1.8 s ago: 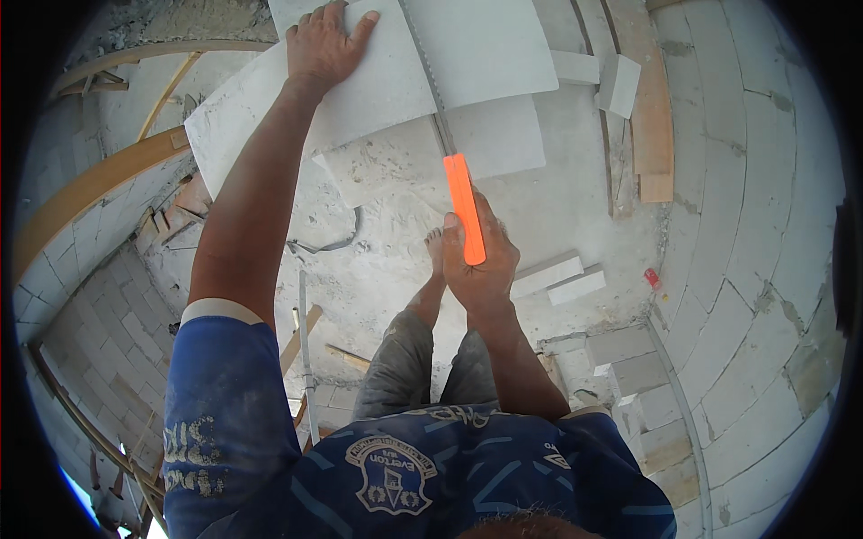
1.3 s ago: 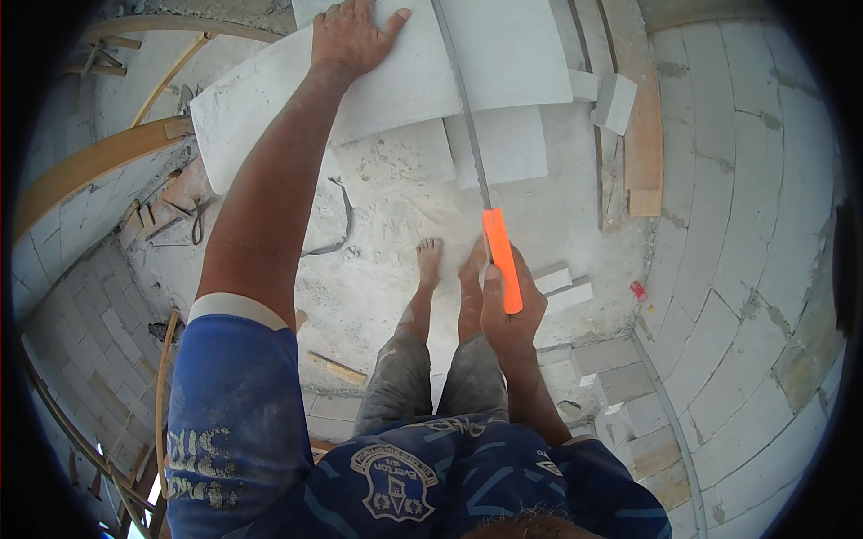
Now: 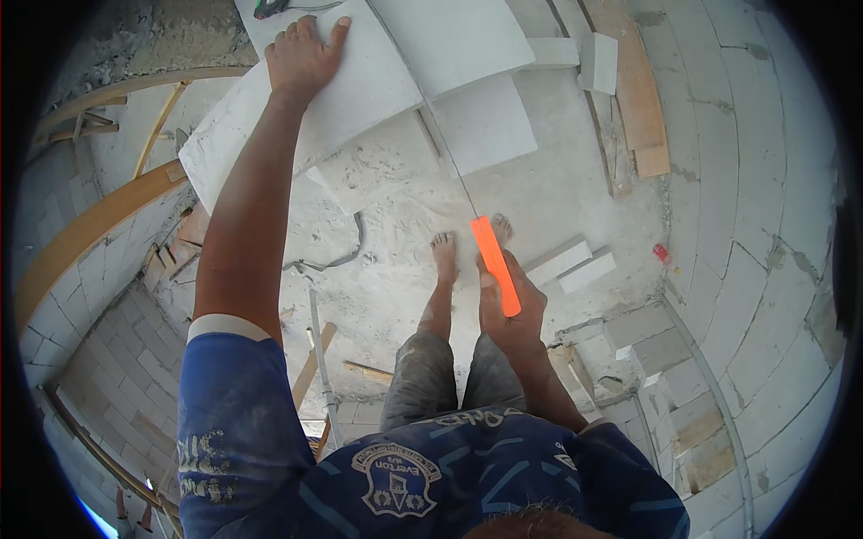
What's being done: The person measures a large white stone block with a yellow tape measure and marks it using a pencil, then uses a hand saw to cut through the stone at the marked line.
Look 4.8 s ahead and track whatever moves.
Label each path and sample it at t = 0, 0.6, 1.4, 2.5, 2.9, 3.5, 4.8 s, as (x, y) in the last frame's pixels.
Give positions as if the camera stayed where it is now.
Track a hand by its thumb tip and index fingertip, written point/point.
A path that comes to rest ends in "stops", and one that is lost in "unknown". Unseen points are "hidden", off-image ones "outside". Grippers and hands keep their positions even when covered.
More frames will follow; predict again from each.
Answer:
hand saw with orange handle: (480, 221) (488, 203) (486, 205) (460, 114) (433, 61) (410, 45) (409, 57)
left hand: (350, 18)/(311, 15) (345, 21)/(307, 20) (347, 19)/(311, 20) (335, 29)/(284, 25) (335, 33)/(288, 31) (335, 36)/(293, 33) (349, 23)/(319, 19)
right hand: (489, 264)/(494, 235) (490, 251)/(501, 214) (490, 246)/(500, 211) (473, 181)/(485, 146) (444, 129)/(460, 102) (420, 91)/(437, 78) (402, 90)/(428, 82)

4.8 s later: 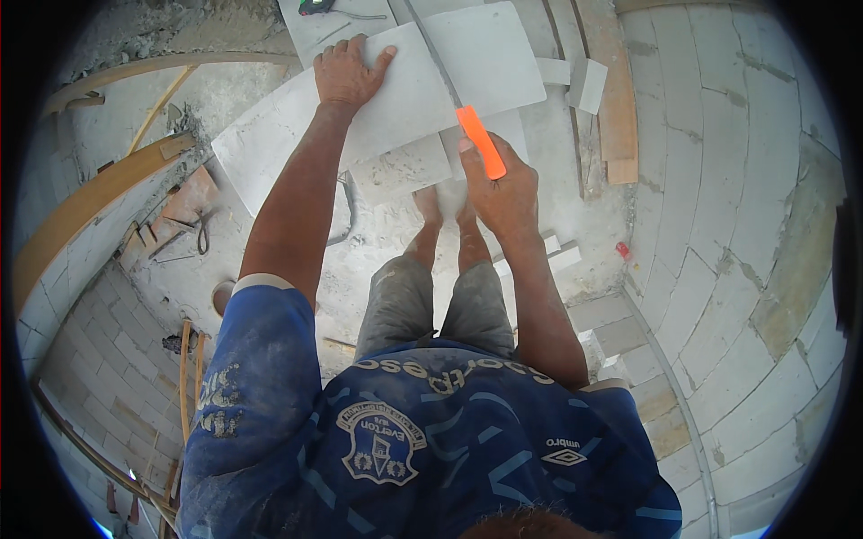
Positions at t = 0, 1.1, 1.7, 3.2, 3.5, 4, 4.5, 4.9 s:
hand saw with orange handle: (467, 112) (498, 175) (473, 101) (477, 108) (486, 129) (477, 108) (480, 100) (485, 124)
right hand: (464, 141)/(474, 131) (500, 199)/(501, 175) (489, 151)/(491, 133) (488, 151)/(488, 134) (497, 176)/(499, 154) (493, 162)/(494, 139) (491, 149)/(492, 131) (503, 177)/(502, 155)

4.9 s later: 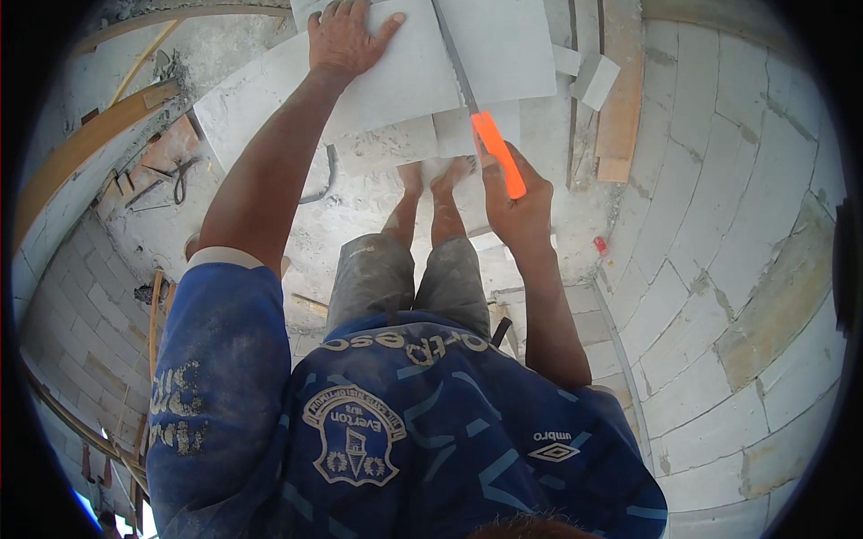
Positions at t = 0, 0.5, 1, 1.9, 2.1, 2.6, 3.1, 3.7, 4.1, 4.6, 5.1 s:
hand saw with orange handle: (481, 117) (484, 101) (482, 137) (486, 148) (486, 165) (482, 162) (487, 189) (501, 222) (497, 224) (504, 237) (488, 216)
left hand: (398, 21)/(363, 8) (401, 16)/(368, 1) (423, 12)/(398, 1) (400, 26)/(366, 14) (397, 29)/(363, 20) stops
right hand: (491, 178)/(493, 152) (491, 158)/(493, 134) (483, 181)/(489, 156) (487, 194)/(494, 167) (492, 211)/(496, 185) (485, 208)/(491, 184) (490, 230)/(498, 200) (502, 262)/(510, 227) (499, 259)/(504, 226) (506, 261)/(511, 230) (496, 255)/(505, 225)

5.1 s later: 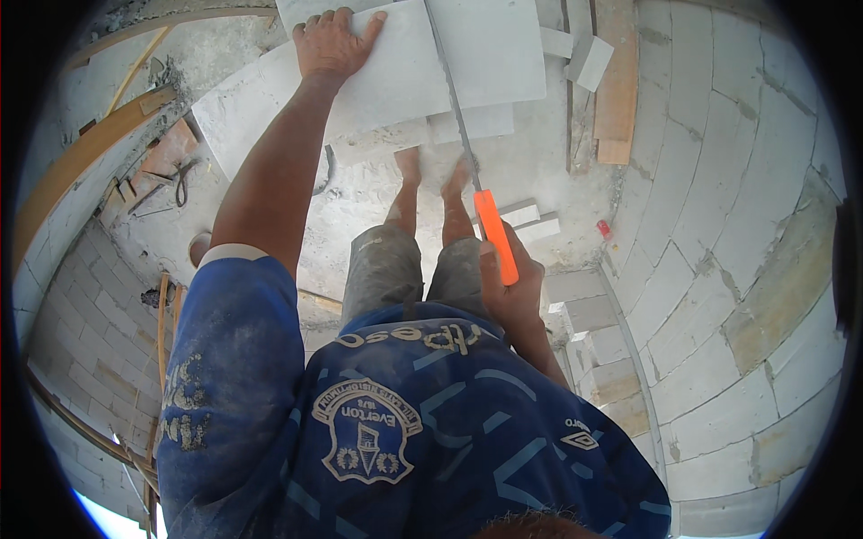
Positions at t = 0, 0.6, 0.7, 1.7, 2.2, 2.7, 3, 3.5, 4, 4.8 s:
hand saw with orange handle: (483, 195) (480, 126) (476, 157) (488, 225) (490, 238) (483, 229) (478, 205) (485, 233) (492, 248) (478, 167)
right hand: (492, 235)/(501, 204) (477, 179)/(488, 151) (480, 203)/(491, 174) (489, 254)/(495, 226) (486, 261)/(494, 235) (483, 251)/(490, 226) (482, 242)/(489, 216) (486, 260)/(495, 232) (491, 268)/(498, 242) (480, 210)/(489, 184)

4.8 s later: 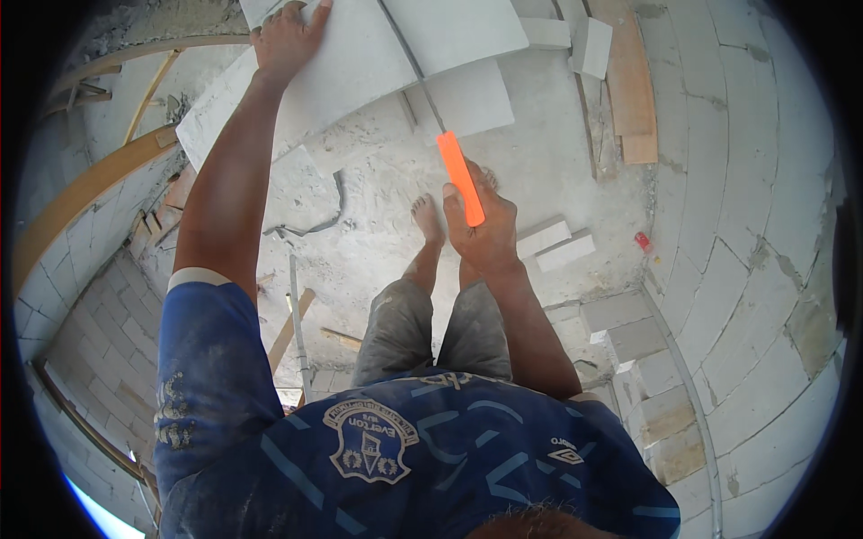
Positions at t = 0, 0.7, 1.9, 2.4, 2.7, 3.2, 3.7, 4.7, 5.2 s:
hand saw with orange handle: (446, 137) (466, 141) (484, 227) (469, 182) (478, 223) (487, 233) (483, 213) (453, 141) (460, 143)
left hand: (328, 5)/(302, 11) outside outside outside outside outside outside outside outside
right hand: (458, 193)/(464, 159) (479, 198)/(479, 170) (485, 246)/(488, 219) (478, 228)/(481, 199) (480, 248)/(486, 220) (486, 256)/(489, 227) (484, 234)/(488, 203) (463, 201)/(470, 172) (468, 191)/(475, 162)

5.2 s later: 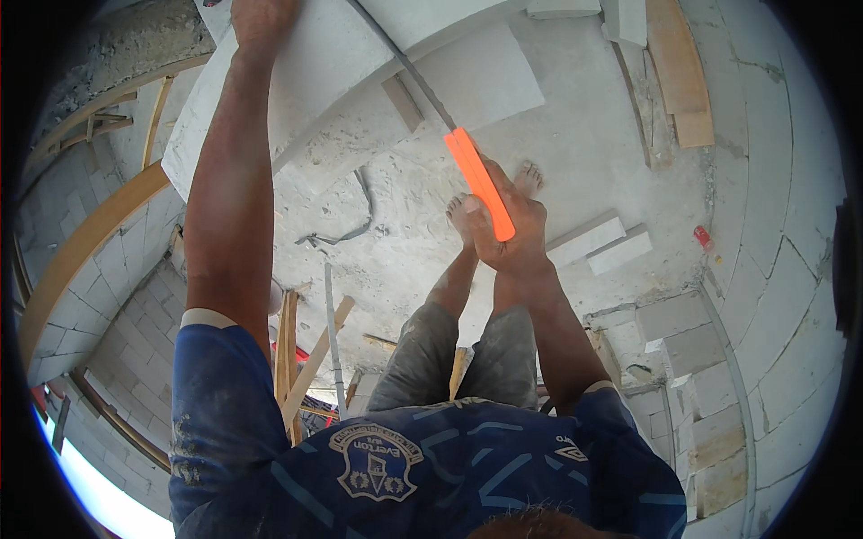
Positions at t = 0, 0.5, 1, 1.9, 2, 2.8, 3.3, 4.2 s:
hand saw with orange handle: (456, 135) (445, 119) (435, 141) (364, 105) (373, 146) (362, 37) (407, 119) (433, 147)
left hand: outside outside outside/(247, 10) outside/(252, 16) (269, 0)/(248, 18) (288, 3)/(262, 15) (276, 11)/(252, 24) (271, 3)/(246, 18)
right hand: (474, 199)/(481, 158) (463, 191)/(467, 146) (450, 231)/(460, 181) (381, 173)/(400, 115) (394, 245)/(409, 164) (380, 93)/(392, 63) (430, 205)/(434, 141) (458, 232)/(459, 166)

